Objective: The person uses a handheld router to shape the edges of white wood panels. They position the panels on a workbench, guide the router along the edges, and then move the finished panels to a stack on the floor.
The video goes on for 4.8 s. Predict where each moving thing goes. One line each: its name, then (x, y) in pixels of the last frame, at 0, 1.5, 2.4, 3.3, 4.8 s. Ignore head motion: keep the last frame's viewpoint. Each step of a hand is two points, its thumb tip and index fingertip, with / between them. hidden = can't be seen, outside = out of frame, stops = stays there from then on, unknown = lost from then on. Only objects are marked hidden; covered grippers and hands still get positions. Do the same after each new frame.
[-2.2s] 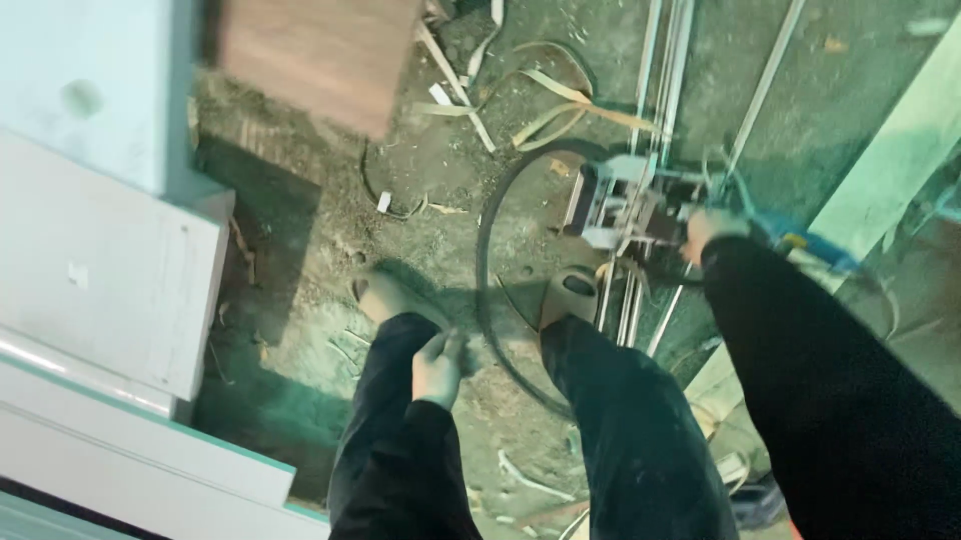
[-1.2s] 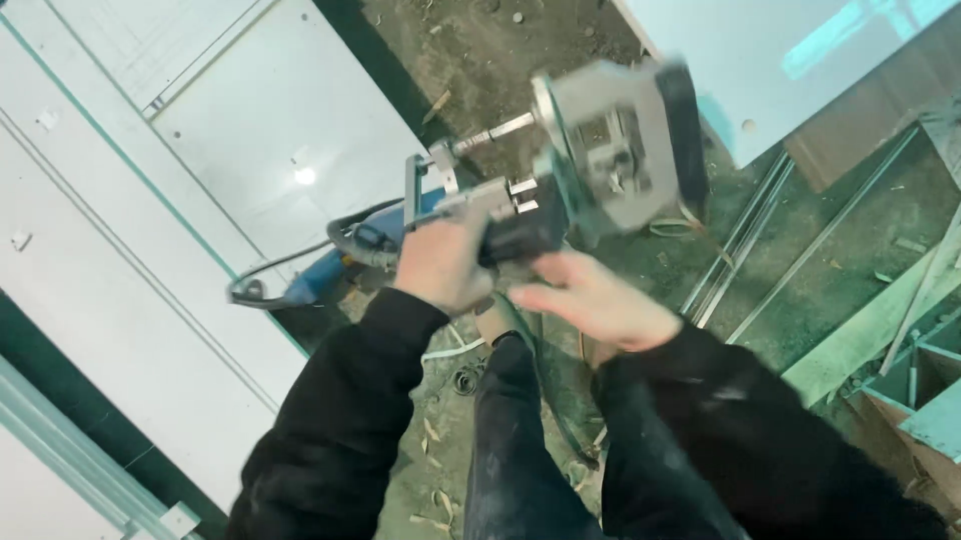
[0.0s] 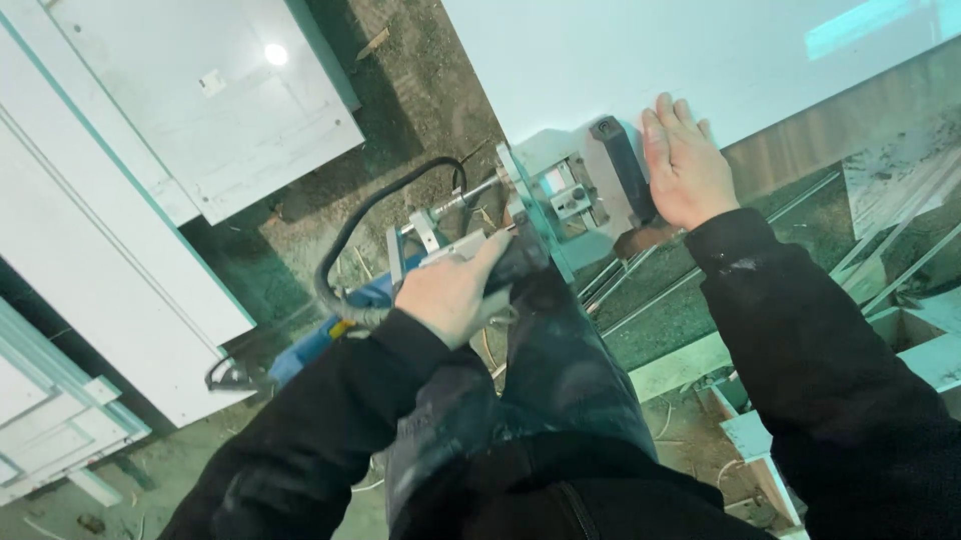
handheld router with blue motor and metal guide: (483, 233) (459, 205) (459, 121) (456, 118) outside
left hand: (510, 292)/(506, 239) (495, 269)/(506, 221) (489, 192)/(493, 162) (490, 189)/(498, 169) outside
right hand: (649, 130)/(646, 109) (613, 95)/(623, 68) (626, 18)/outside (619, 28)/outside (528, 68)/(540, 1)

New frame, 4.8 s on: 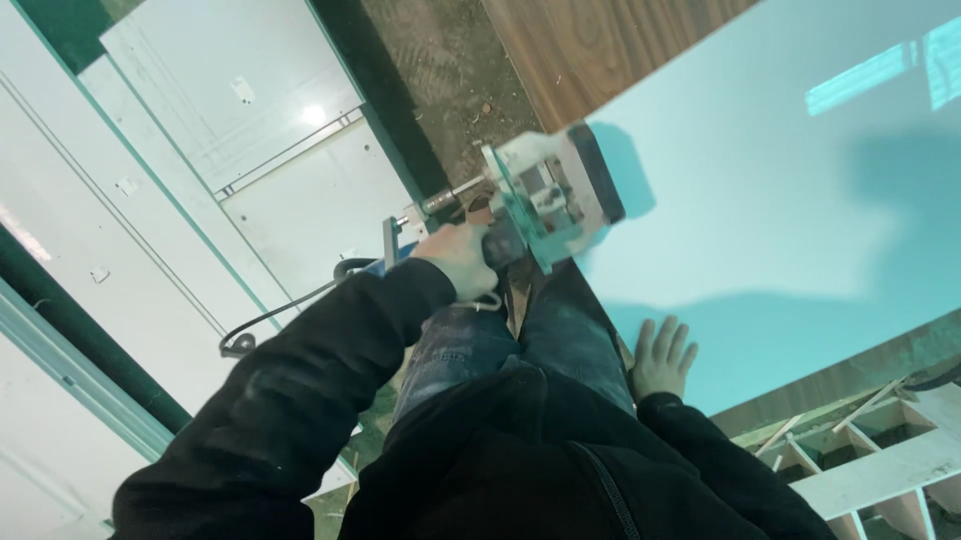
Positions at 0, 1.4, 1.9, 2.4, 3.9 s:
handheld router with blue motor and metal guide: (478, 213) (488, 224) (486, 225) (484, 224) (457, 312)
left hand: (490, 279)/(487, 266) (515, 271)/(516, 241) (517, 273)/(523, 235) (519, 273)/(517, 248) (466, 368)/(457, 339)
right hand: (635, 356)/(646, 321) (631, 115)/(657, 91) (643, 125)/(662, 94) (639, 134)/(662, 95) (591, 191)/(617, 140)

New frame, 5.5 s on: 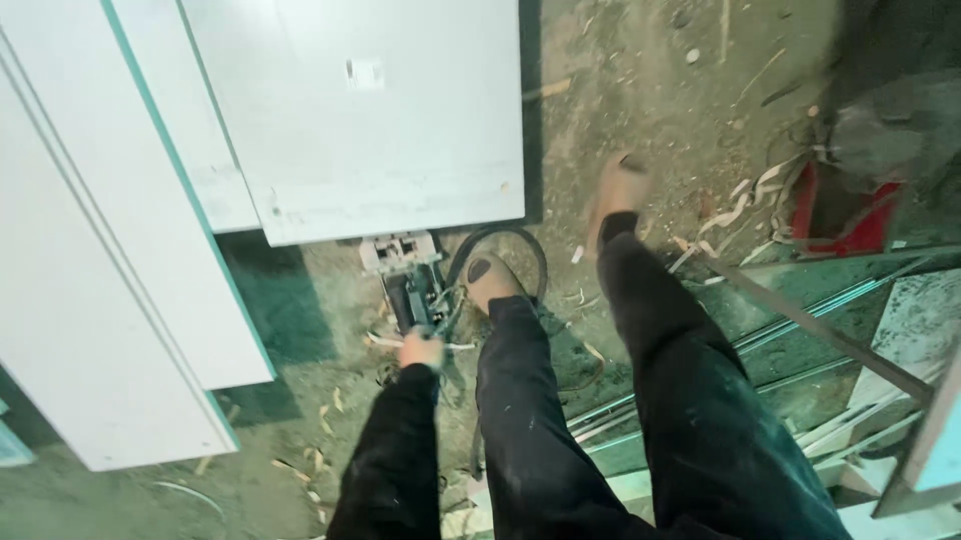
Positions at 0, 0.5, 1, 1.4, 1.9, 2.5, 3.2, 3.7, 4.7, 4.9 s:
glossy white panel with corner holes: outside outside outside (934, 174) (833, 119) (530, 24) (377, 22) (353, 45) (350, 41) outside
left hand: (442, 336)/(427, 336) outside outside (647, 178)/(599, 215) (439, 149)/(399, 206) (139, 284)/(155, 377) (158, 206)/(177, 266) (129, 156)/(122, 192) (411, 313)/(406, 317) (404, 316)/(400, 319)
right hand: (654, 154)/(651, 160) outside outside/(956, 474) (927, 417)/(912, 433) (945, 379)/(904, 399) (872, 97)/(824, 178) outside/(661, 19) (531, 16)/(563, 31) (480, 33)/(493, 11) (497, 55)/(509, 39)

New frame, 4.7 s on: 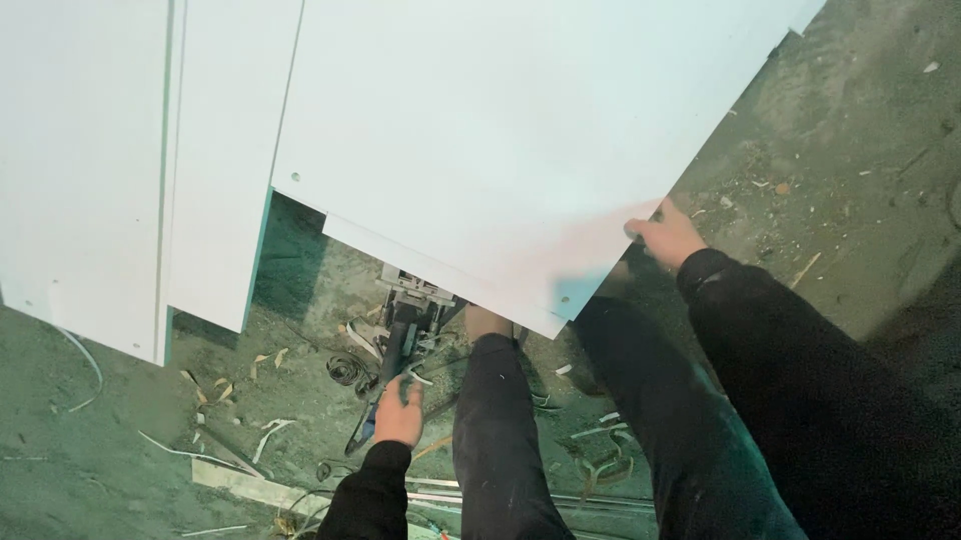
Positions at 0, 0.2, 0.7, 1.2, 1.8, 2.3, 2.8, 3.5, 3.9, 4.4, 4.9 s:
glossy white panel with corner holes: (510, 127) (531, 28) (531, 28) (531, 28) (531, 28) (531, 28) (531, 28) hidden hidden hidden hidden
left hand: (415, 385)/(404, 376) (413, 405)/(405, 394) outside/(433, 502) outside outside outside outside outside outside outside outside
right hand: (628, 223)/(647, 200) (633, 263)/(647, 242) (530, 439)/(552, 384) outside outside outside outside outside outside outside outside

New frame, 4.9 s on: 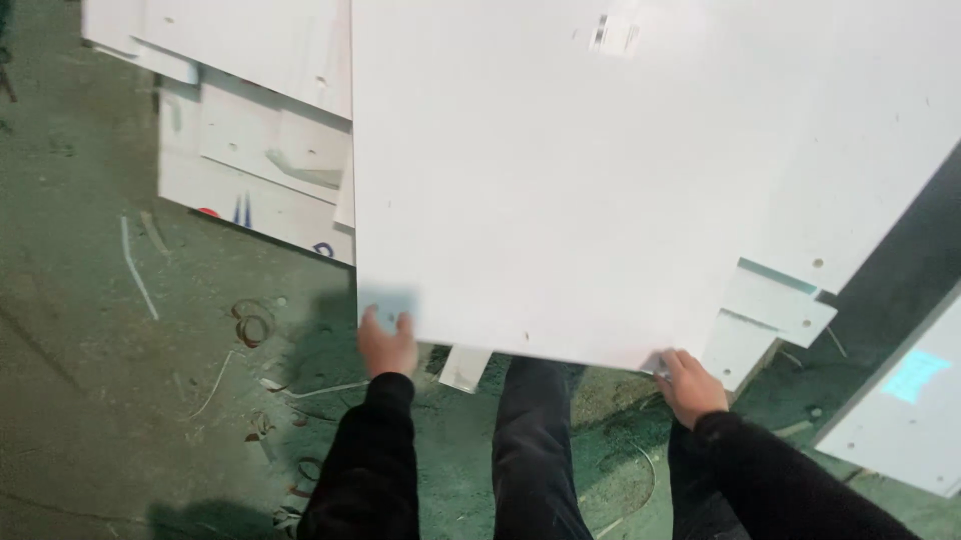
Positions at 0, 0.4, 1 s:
white panel with label and drilled holes: (556, 165) (578, 235) (832, 419)
left hand: (410, 316)/(379, 310) (420, 317)/(390, 333) (424, 473)/(409, 521)
right hand: (655, 377)/(662, 361) (708, 339)/(717, 367) outside

